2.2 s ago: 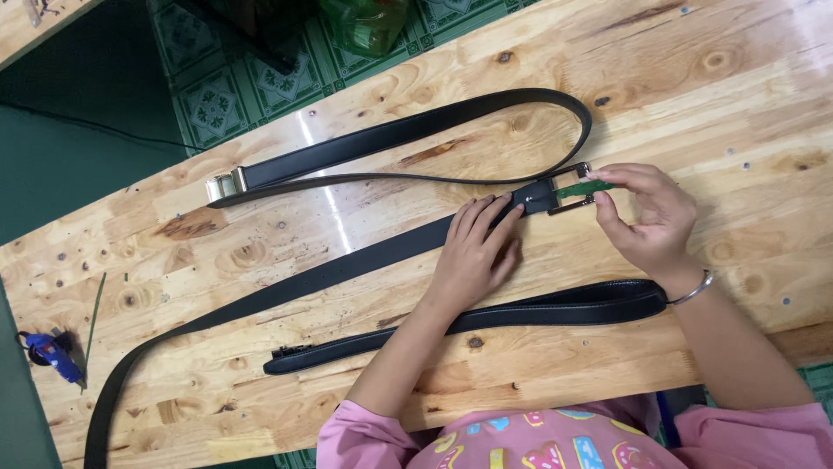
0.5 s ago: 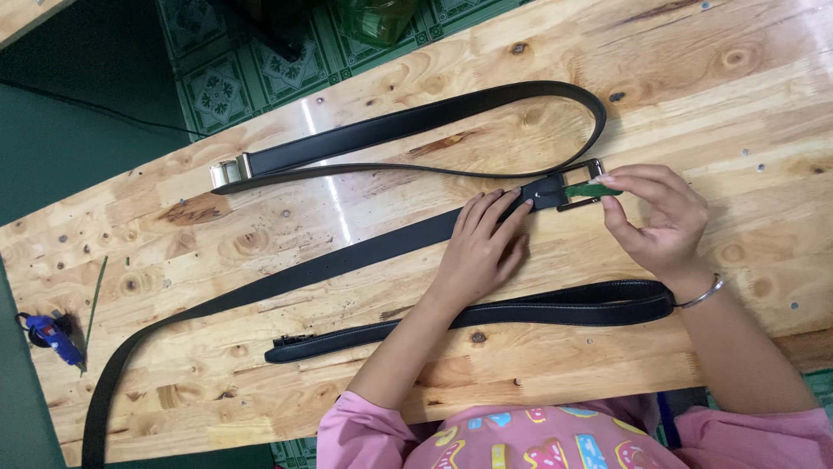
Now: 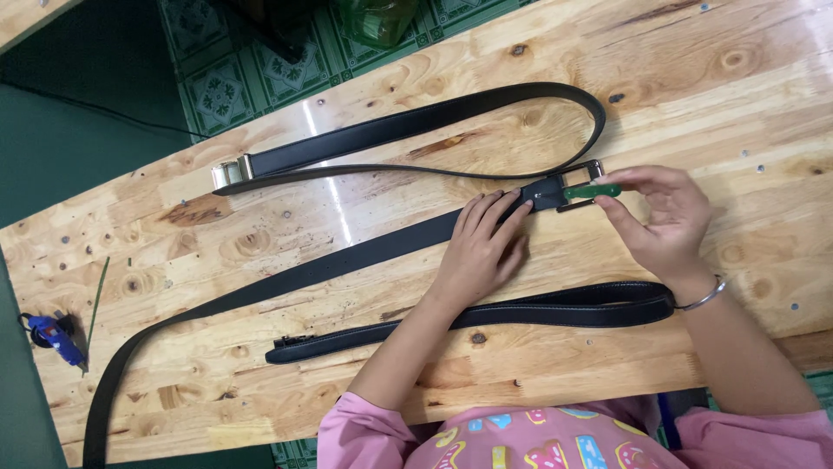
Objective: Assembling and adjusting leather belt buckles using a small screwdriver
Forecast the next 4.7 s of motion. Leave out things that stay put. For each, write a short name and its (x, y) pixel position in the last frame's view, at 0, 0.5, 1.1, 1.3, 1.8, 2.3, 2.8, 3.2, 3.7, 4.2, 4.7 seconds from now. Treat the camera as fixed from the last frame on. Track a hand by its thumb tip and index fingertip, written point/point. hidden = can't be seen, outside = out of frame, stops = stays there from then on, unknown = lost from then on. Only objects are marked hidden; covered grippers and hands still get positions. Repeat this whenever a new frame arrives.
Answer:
right hand: (599, 199)/(628, 177) (602, 187)/(615, 170) (613, 187)/(618, 171) (611, 187)/(616, 173) (609, 187)/(605, 177) (596, 191)/(606, 181) (605, 188)/(611, 172) (613, 187)/(617, 175) (609, 191)/(610, 179) (607, 194)/(600, 183) (593, 202)/(605, 188)

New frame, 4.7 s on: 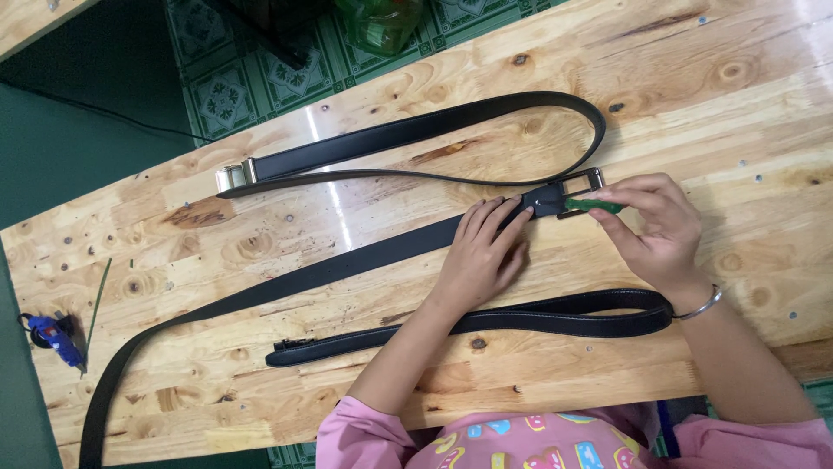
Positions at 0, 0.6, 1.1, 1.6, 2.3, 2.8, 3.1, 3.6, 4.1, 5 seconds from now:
right hand: (593, 209)/(605, 195) (595, 211)/(603, 199) (604, 200)/(605, 184) (592, 208)/(601, 193) (588, 210)/(592, 194) (584, 212)/(588, 198) (583, 212)/(587, 197) (579, 213)/(585, 197) (575, 216)/(582, 205) (579, 220)/(588, 185)

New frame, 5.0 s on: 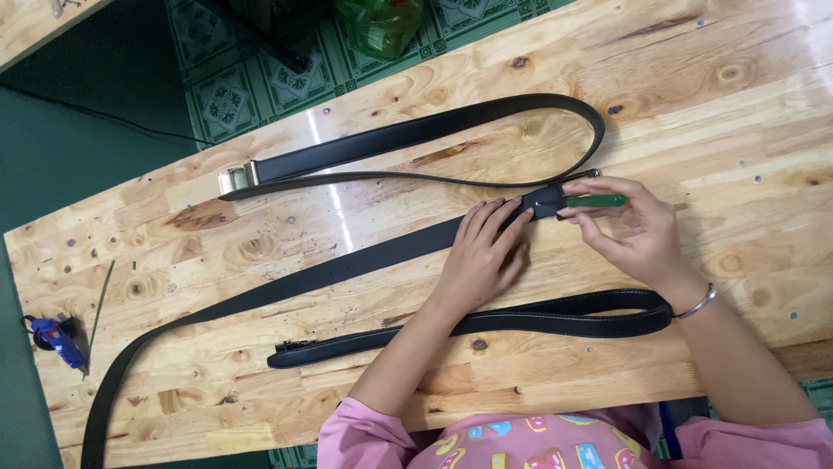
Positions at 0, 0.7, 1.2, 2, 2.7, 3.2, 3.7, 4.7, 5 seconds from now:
small green-handled screwdriver: (586, 201) (593, 200) (586, 203) (597, 209) (609, 184) (613, 187) (605, 187) (594, 199) (592, 203)
right hand: (578, 220)/(587, 185) (602, 206)/(605, 189) (594, 208)/(599, 197) (584, 210)/(610, 206) (617, 172)/(630, 150) (617, 167)/(618, 178) (617, 169)/(614, 177) (602, 190)/(597, 191) (593, 199)/(597, 195)

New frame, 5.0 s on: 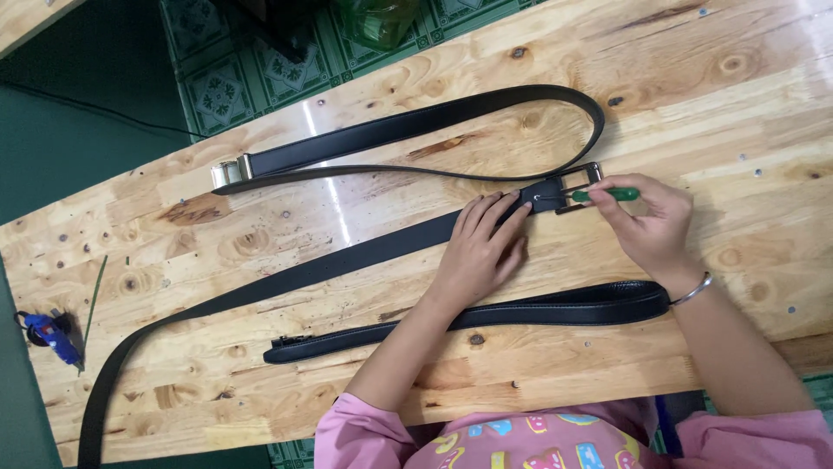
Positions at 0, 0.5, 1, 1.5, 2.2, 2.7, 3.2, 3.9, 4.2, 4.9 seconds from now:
small green-handled screwdriver: (592, 197) (595, 201) (601, 198) (589, 198) (599, 176) (595, 179) (591, 193) (593, 190) (593, 192) (583, 215)
right hand: (593, 192)/(597, 188) (588, 194)/(611, 205) (600, 180)/(614, 205) (584, 190)/(605, 200) (619, 166)/(612, 162) (612, 167)/(605, 165) (596, 189)/(609, 185) (601, 186)/(612, 182) (603, 188)/(612, 184) (575, 229)/(590, 214)

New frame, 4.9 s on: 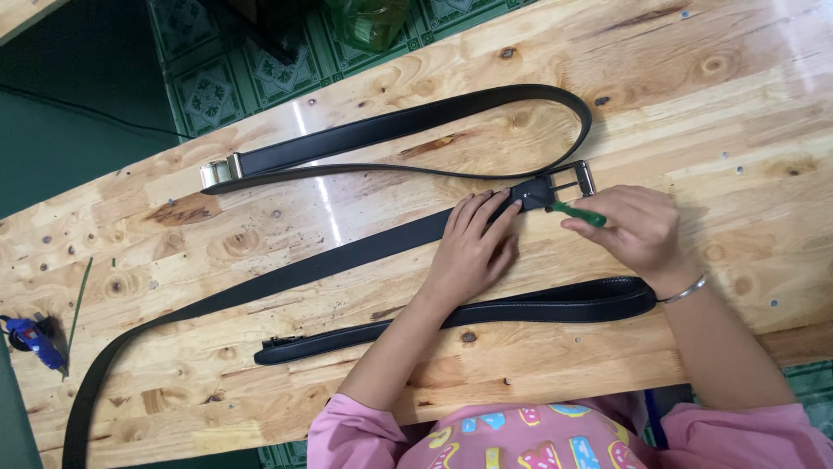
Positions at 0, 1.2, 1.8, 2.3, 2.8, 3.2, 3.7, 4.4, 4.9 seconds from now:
small green-handled screwdriver: (571, 211) (578, 196) (580, 196) (578, 197) (583, 194) (581, 194) (578, 196) stops
right hand: (563, 224)/(578, 210) (583, 197)/(585, 188) (586, 196)/(586, 190) (583, 196)/(585, 190) (589, 193)/(588, 188) (586, 192)/(588, 188) (583, 196)/(585, 189) (584, 194)/(588, 188) (577, 197)/(586, 187)

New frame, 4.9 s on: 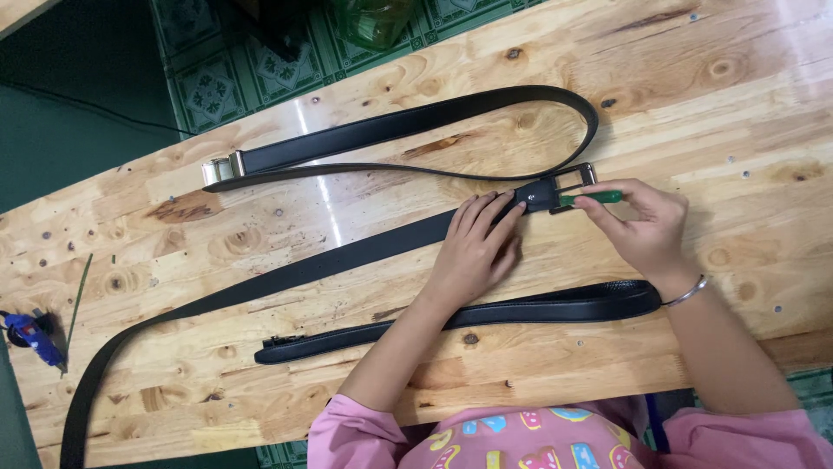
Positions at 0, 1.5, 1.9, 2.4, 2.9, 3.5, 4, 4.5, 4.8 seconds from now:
small green-handled screwdriver: (579, 199) (582, 206) (581, 208) (579, 208) (569, 200) (559, 189) (543, 201) (550, 197) (555, 195)
right hand: (582, 199)/(592, 189) (582, 206)/(593, 198) (579, 209)/(591, 202) (579, 208)/(590, 201) (533, 213)/(558, 193) (541, 188)/(548, 152) (555, 214)/(549, 196) (548, 198)/(546, 188) (555, 210)/(555, 188)

